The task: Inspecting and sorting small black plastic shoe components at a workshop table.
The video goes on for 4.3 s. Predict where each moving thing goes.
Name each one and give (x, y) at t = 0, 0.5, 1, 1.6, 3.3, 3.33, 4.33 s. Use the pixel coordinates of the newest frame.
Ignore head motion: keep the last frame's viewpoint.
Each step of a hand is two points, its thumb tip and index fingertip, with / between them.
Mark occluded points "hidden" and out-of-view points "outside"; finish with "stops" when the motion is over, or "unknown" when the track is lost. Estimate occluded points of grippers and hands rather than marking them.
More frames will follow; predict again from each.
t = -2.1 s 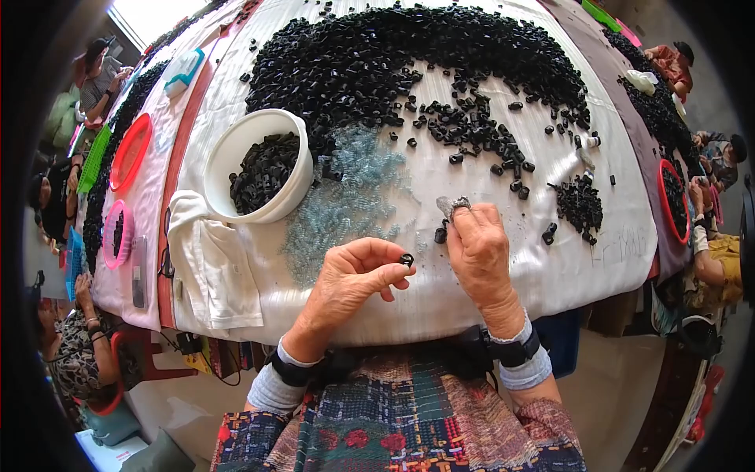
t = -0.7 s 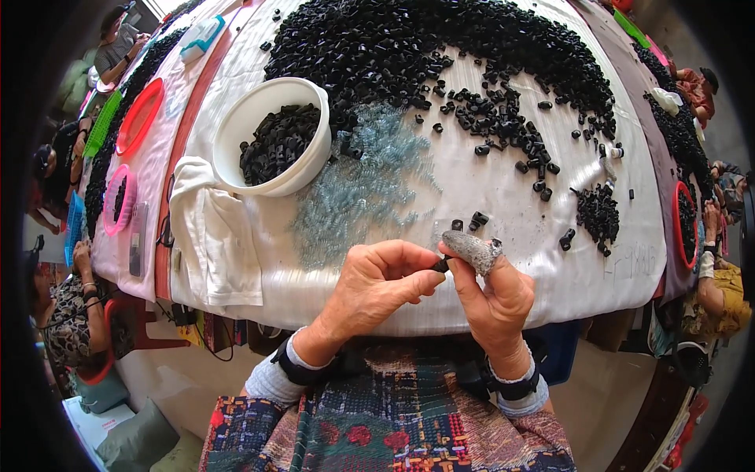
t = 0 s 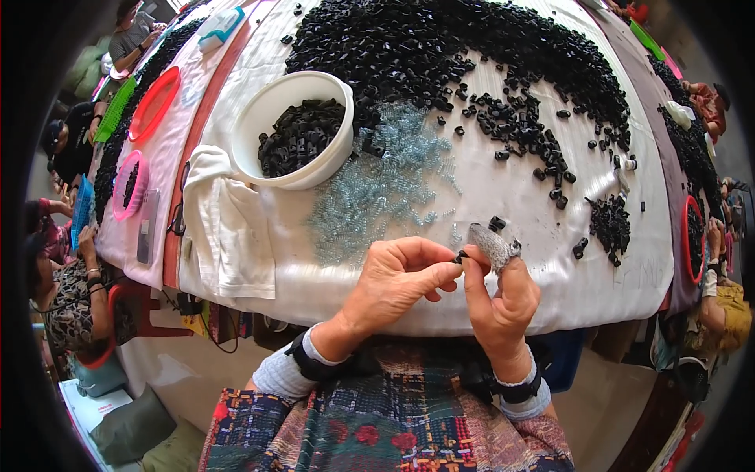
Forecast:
small black plastic cap: (497, 224) (497, 224) (497, 224) (497, 224) (501, 228) (498, 228) (416, 237)
left hand: (453, 268)/(454, 261) (450, 254)/(452, 258) (450, 264)/(449, 268) (445, 252)/(454, 262) (432, 246)/(439, 243) (437, 246)/(443, 243) (412, 241)/(419, 230)
right hand: (471, 262)/(478, 244) (446, 272)/(471, 249) (445, 274)/(465, 260) (454, 271)/(475, 267) (506, 238)/(511, 221) (503, 241)/(508, 223) (465, 251)/(466, 234)

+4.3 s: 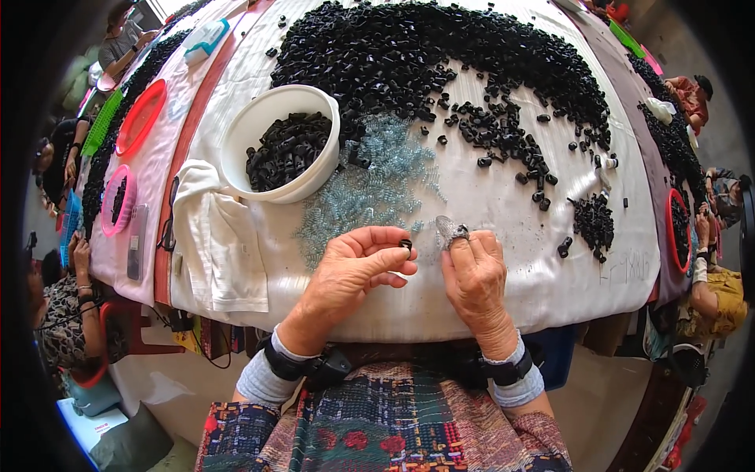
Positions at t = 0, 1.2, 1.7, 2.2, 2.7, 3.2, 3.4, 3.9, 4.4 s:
small black plastic cap: (405, 245) (439, 262) (442, 263) (440, 262) (439, 261) (438, 258) (429, 254) stops
left hand: (400, 249)/(407, 238) (430, 271)/(433, 254) (435, 270)/(440, 257) (434, 269)/(439, 257) (433, 270)/(438, 256) (432, 267)/(436, 253) (427, 262)/(429, 253) stops
right hand: (452, 256)/(453, 240) (460, 274)/(458, 256) (463, 268)/(466, 247) (451, 266)/(464, 241) (454, 267)/(459, 246) (462, 264)/(464, 242) (483, 249)/(486, 232) (488, 241)/(492, 234) (480, 245)/(487, 240)

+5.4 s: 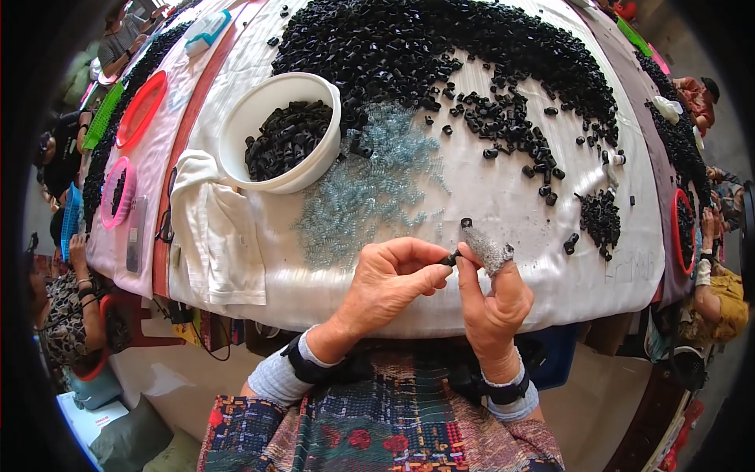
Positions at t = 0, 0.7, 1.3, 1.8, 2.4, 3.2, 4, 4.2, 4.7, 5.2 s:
small black plastic cap: (466, 223) (466, 223) (466, 223) (466, 223) (466, 223) (409, 248) (420, 249) (427, 255) (438, 253) (436, 229)
left hand: (446, 269)/(447, 256) (444, 263)/(444, 261) (442, 263)/(441, 263) (432, 252)/(438, 256) (348, 187)/(362, 189) (408, 255)/(411, 248) (417, 261)/(416, 247) (423, 266)/(422, 248) (436, 260)/(438, 248) (427, 232)/(433, 225)
right hand: (467, 260)/(472, 245) (460, 269)/(467, 247) (436, 275)/(454, 263) (440, 270)/(457, 266) (481, 243)/(489, 222) (433, 264)/(445, 233) (450, 264)/(454, 247) (447, 269)/(447, 249) (462, 264)/(464, 242) (526, 160)/(534, 142)

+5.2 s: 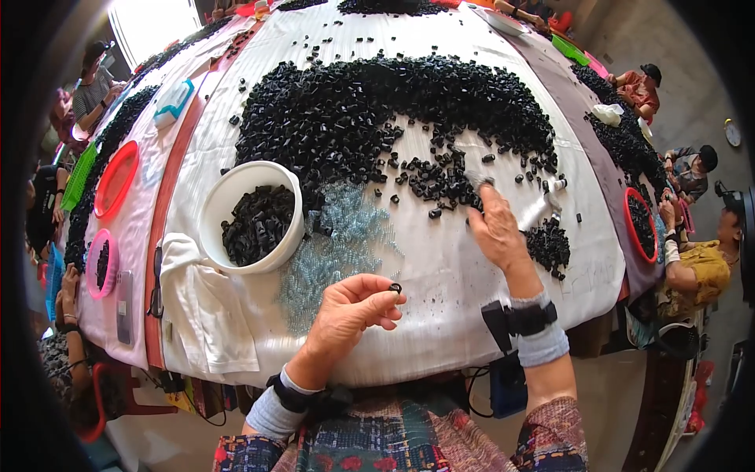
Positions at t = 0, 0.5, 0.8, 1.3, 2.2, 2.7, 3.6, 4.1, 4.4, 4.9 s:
small black plastic cap: (395, 288) (394, 295) (397, 312) (396, 315) (392, 317) (391, 315) (393, 316) (393, 317) (395, 316) (399, 315)
left hand: (387, 293)/(392, 286) (388, 299)/(391, 292) (393, 316)/(396, 312) (396, 322)/(395, 316) (390, 323)/(392, 317) stops
right hand: (469, 210)/(474, 191) (437, 231)/(430, 214) (456, 279)/(439, 260) (457, 274)/(448, 262) (439, 273)/(436, 256) (546, 239)/(550, 234) (444, 267)/(435, 255) (430, 265)/(428, 254) (428, 267)/(425, 254) (433, 287)/(437, 264)

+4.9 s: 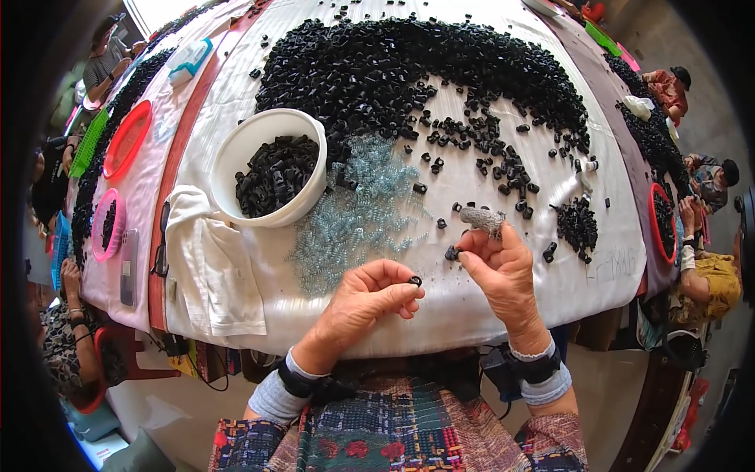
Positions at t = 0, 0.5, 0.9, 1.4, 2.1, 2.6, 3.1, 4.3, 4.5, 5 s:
small black plastic cap: (422, 282) (427, 281) (424, 284) (423, 286) (423, 290) (422, 300) (424, 300) hidden hidden hidden
small black plastic pin: (452, 253) (436, 273) (429, 278) (427, 282) hidden hidden hidden hidden hidden hidden
right hand: (463, 255)/(469, 230) (444, 280)/(450, 259) (440, 285)/(444, 269) (438, 292)/(442, 281) (418, 304)/(433, 295) (416, 303)/(433, 297) (414, 307)/(432, 298) (467, 246)/(470, 233) (452, 246)/(448, 230) (449, 262)/(455, 237)

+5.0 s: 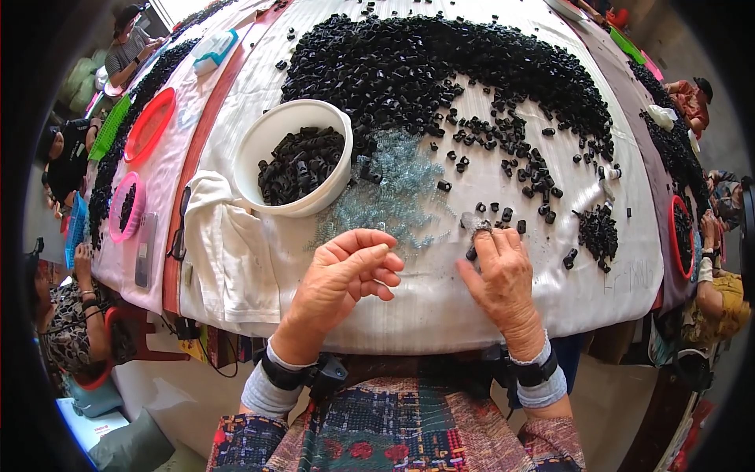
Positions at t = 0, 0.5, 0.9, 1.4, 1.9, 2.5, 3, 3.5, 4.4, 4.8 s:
small black plastic cap: (472, 253) (438, 258) (406, 263) (427, 270) (439, 278) (443, 276) (436, 268) (429, 263) (439, 276) (442, 280)
left hand: (377, 245)/(390, 241) (423, 276)/(427, 275) (401, 268)/(403, 259) (422, 279)/(425, 266) (435, 288)/(437, 274) (437, 284)/(441, 272) (429, 274)/(434, 265) (424, 271)/(429, 262) (435, 285)/(436, 272) (438, 289)/(440, 275)
right hand: (468, 262)/(475, 237) (431, 297)/(432, 270) (457, 244)/(450, 224) (451, 277)/(449, 262) (459, 283)/(461, 259) (464, 280)/(466, 263) (487, 231)/(480, 217) (473, 226)/(464, 214) (459, 277)/(459, 261) (454, 280)/(456, 266)

